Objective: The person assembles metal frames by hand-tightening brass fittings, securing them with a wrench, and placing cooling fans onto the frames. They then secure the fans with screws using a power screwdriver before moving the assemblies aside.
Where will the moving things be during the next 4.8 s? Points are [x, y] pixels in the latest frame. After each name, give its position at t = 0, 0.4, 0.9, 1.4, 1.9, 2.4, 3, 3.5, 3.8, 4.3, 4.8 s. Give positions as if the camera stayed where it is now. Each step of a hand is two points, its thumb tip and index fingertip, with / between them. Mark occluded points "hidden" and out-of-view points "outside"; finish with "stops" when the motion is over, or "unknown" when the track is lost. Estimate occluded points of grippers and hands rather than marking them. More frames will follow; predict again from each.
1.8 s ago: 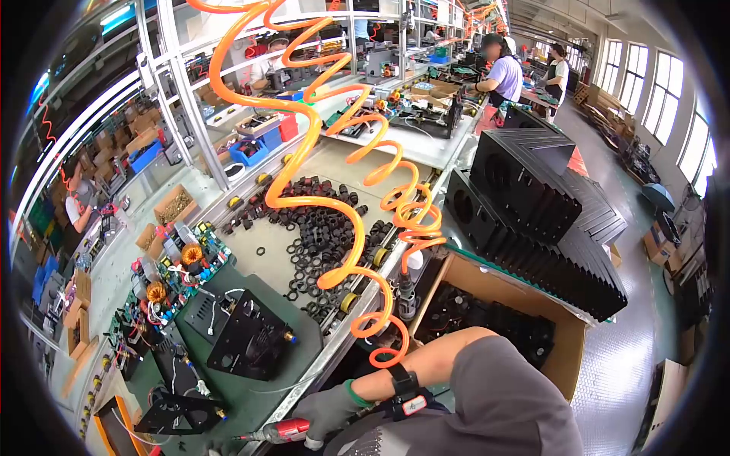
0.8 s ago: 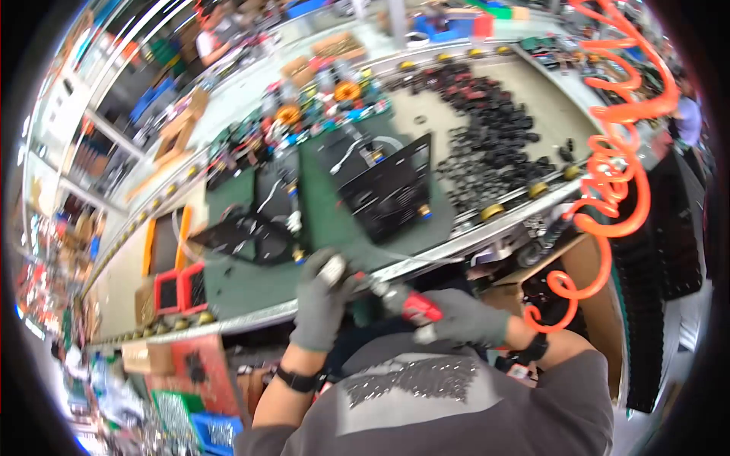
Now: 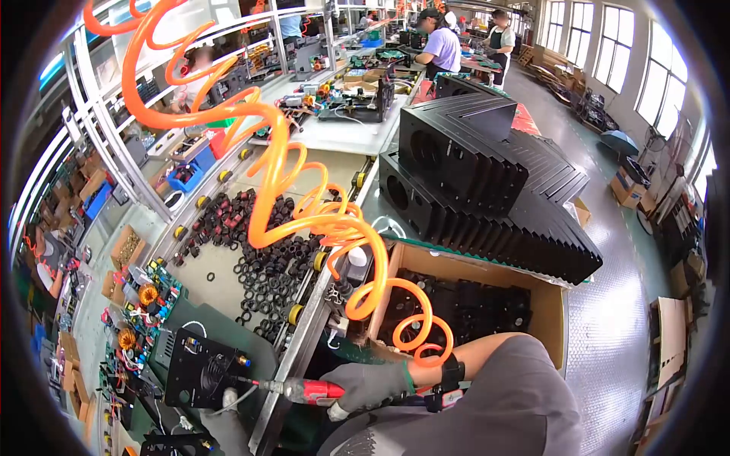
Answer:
red pneumatic screwdriver: [311, 392] [300, 396] [284, 404] [277, 407] [268, 414] [295, 421] [266, 451] [276, 442] [280, 447] [283, 438] [289, 433]
left hand: [230, 393]/[210, 382] [225, 390]/[224, 387] [222, 397]/[219, 389] [219, 395]/[221, 394] [222, 395]/[218, 391] outside outside [218, 444]/[230, 440] [223, 443]/[236, 439] [221, 432]/[236, 429] [216, 429]/[231, 427]
right hand: [334, 419]/[331, 405] [322, 421]/[321, 409] [308, 430]/[314, 414] [301, 433]/[303, 417] [286, 439]/[298, 431] [326, 439]/[315, 428] outside/[269, 448] outside/[285, 442] outside/[294, 449] [311, 449]/[297, 442] [309, 446]/[293, 436]

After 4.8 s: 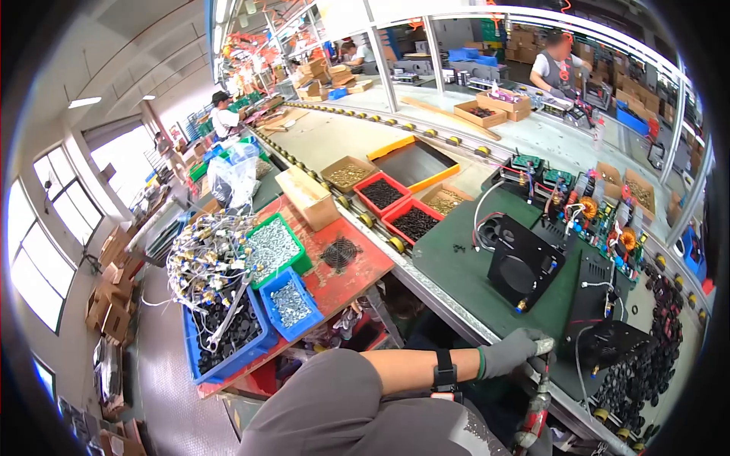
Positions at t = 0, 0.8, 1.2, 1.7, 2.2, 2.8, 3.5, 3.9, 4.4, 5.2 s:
red pneumatic screwdriver: [535, 416] [555, 425] [553, 422] [553, 417] [533, 413] [524, 398] [523, 406] [526, 410] [541, 422] [578, 428]
left hand: [553, 338]/[549, 353] [585, 338]/[586, 320] [571, 336]/[576, 321] [575, 338]/[579, 325] [458, 252]/[454, 241] [462, 257]/[460, 252] [526, 337]/[523, 349] [535, 345]/[527, 355] [555, 355]/[552, 362] [575, 367]/[590, 344]
right hand: [521, 435]/[524, 412] [535, 445]/[535, 442] [533, 438]/[535, 437] [532, 432]/[532, 433] [513, 437]/[519, 430] [509, 423]/[516, 400] [507, 431]/[512, 411] [509, 434]/[515, 412] [521, 443]/[525, 439] [558, 441]/[559, 444]

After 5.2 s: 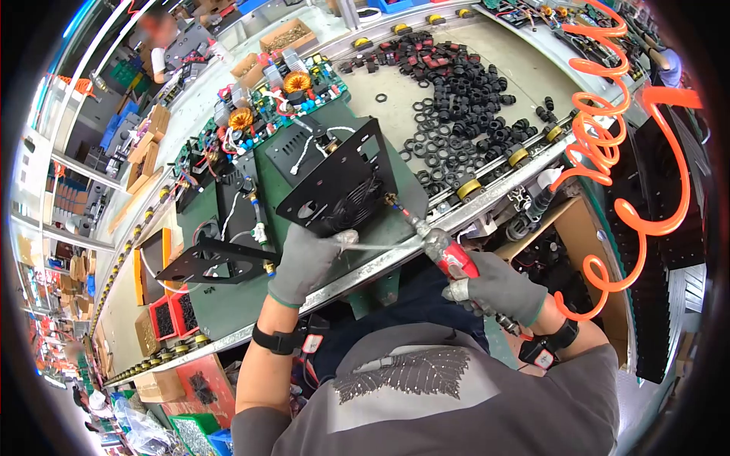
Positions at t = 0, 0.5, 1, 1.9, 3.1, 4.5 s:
red pneumatic screwdriver: [449, 255] [452, 275] [301, 326] [293, 324] [327, 320] [349, 292]
black L-shaped metal frame: [225, 251] [225, 251] [225, 251] [225, 251] [225, 251] [250, 232]
round black wire fan guard: [203, 389] [203, 389] [203, 389] [203, 389] [202, 386] [262, 258]
left hand: [358, 240]/[345, 205] [317, 270]/[300, 240] [210, 297]/[200, 286] [226, 303]/[239, 297] [208, 389]/[182, 376] [259, 278]/[241, 277]
right hand: [448, 293]/[458, 284] [455, 317]/[460, 304] [318, 356]/[328, 339] [307, 355]/[314, 336] [352, 353]/[346, 331] [356, 336]/[373, 317]

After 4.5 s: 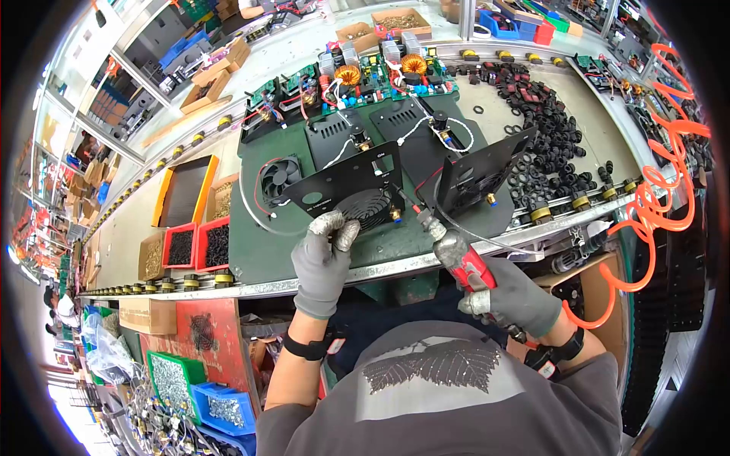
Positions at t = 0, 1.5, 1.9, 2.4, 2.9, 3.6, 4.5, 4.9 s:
red pneumatic screwdriver: [463, 262] [454, 253] [458, 263] [460, 251] [466, 255] [468, 257] [477, 254] [464, 246]
black L-shaped metal frame: [351, 180] [334, 194] [338, 177] [363, 182] [354, 196] [360, 193] [376, 203] [364, 201]
black cooling fan: [281, 180] [279, 179] [276, 186] [259, 167] [336, 113] [371, 193] [379, 201] [353, 204]
round black wire fan guard: [364, 209] hidden [363, 208] [374, 207] hidden hidden hidden [385, 203]
left hand: [354, 227]/[338, 220] [266, 164]/[264, 152] [276, 167]/[278, 156] [245, 147]/[252, 134] [316, 100]/[332, 89] [345, 182]/[355, 163] [346, 190]/[363, 174] [362, 228]/[353, 198]
right hand: [462, 306]/[475, 293] [456, 301]/[457, 285] [450, 295]/[447, 284] [461, 300]/[457, 289] [465, 302]/[459, 279] [458, 306]/[457, 269] [465, 302]/[469, 271] [462, 288]/[469, 278]

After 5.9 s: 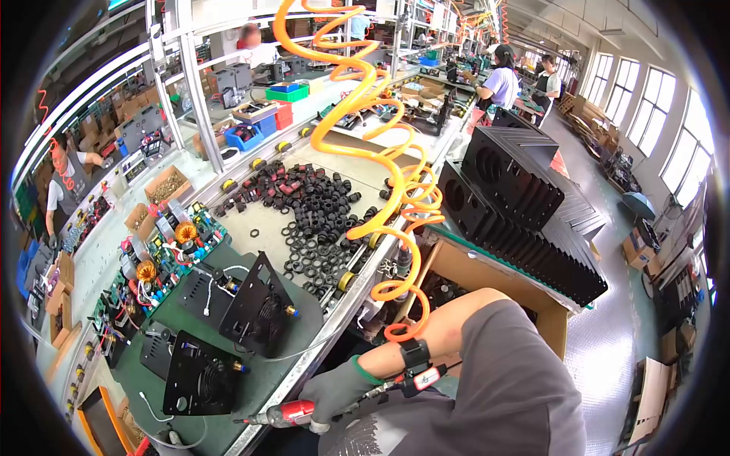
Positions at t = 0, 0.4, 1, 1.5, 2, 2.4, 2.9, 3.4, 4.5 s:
red pneumatic screwdriver: [289, 415] [289, 417] [293, 422] [297, 422] [290, 420] [302, 397] [308, 395] [308, 400] [280, 411]
left hand: [168, 430]/[160, 432] [212, 454]/[196, 443] [222, 432]/[236, 426] [217, 430]/[240, 441] [217, 434]/[238, 436] [215, 409]/[190, 403] [214, 397]/[199, 387] [216, 396]/[198, 386] [210, 395]/[183, 387]
right hand: [324, 432]/[324, 423] [323, 434]/[322, 424] [329, 435]/[325, 425] [335, 438]/[334, 427] [328, 433]/[323, 424] [341, 418]/[333, 408] [343, 418]/[336, 408] [345, 423]/[333, 413] [310, 434]/[313, 418]

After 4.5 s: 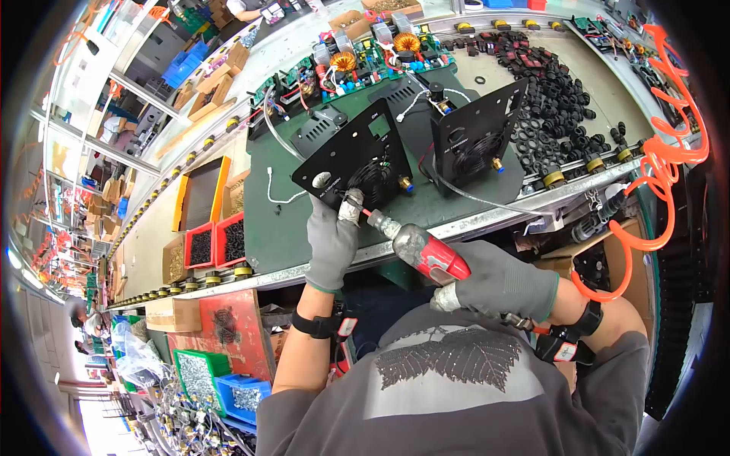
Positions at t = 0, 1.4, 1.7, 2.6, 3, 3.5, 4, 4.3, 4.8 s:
red pneumatic screwdriver: [429, 255] [435, 276] [424, 277] [432, 284] [439, 268] [425, 265] [418, 266] [442, 278] [426, 283]
left hand: [355, 195]/[329, 173] [278, 211]/[273, 209] [288, 227]/[289, 221] [344, 242]/[365, 243] [332, 221]/[321, 194] [333, 208]/[320, 192] [337, 210]/[324, 191] [282, 216]/[272, 210] [287, 213]/[281, 212]
right hand: [438, 302]/[453, 286] [444, 316]/[452, 305] [432, 317]/[441, 312] [447, 323]/[451, 311] [445, 303]/[454, 294] [431, 303]/[439, 295] [421, 303]/[430, 298] [446, 315]/[444, 300] [441, 317]/[437, 302]

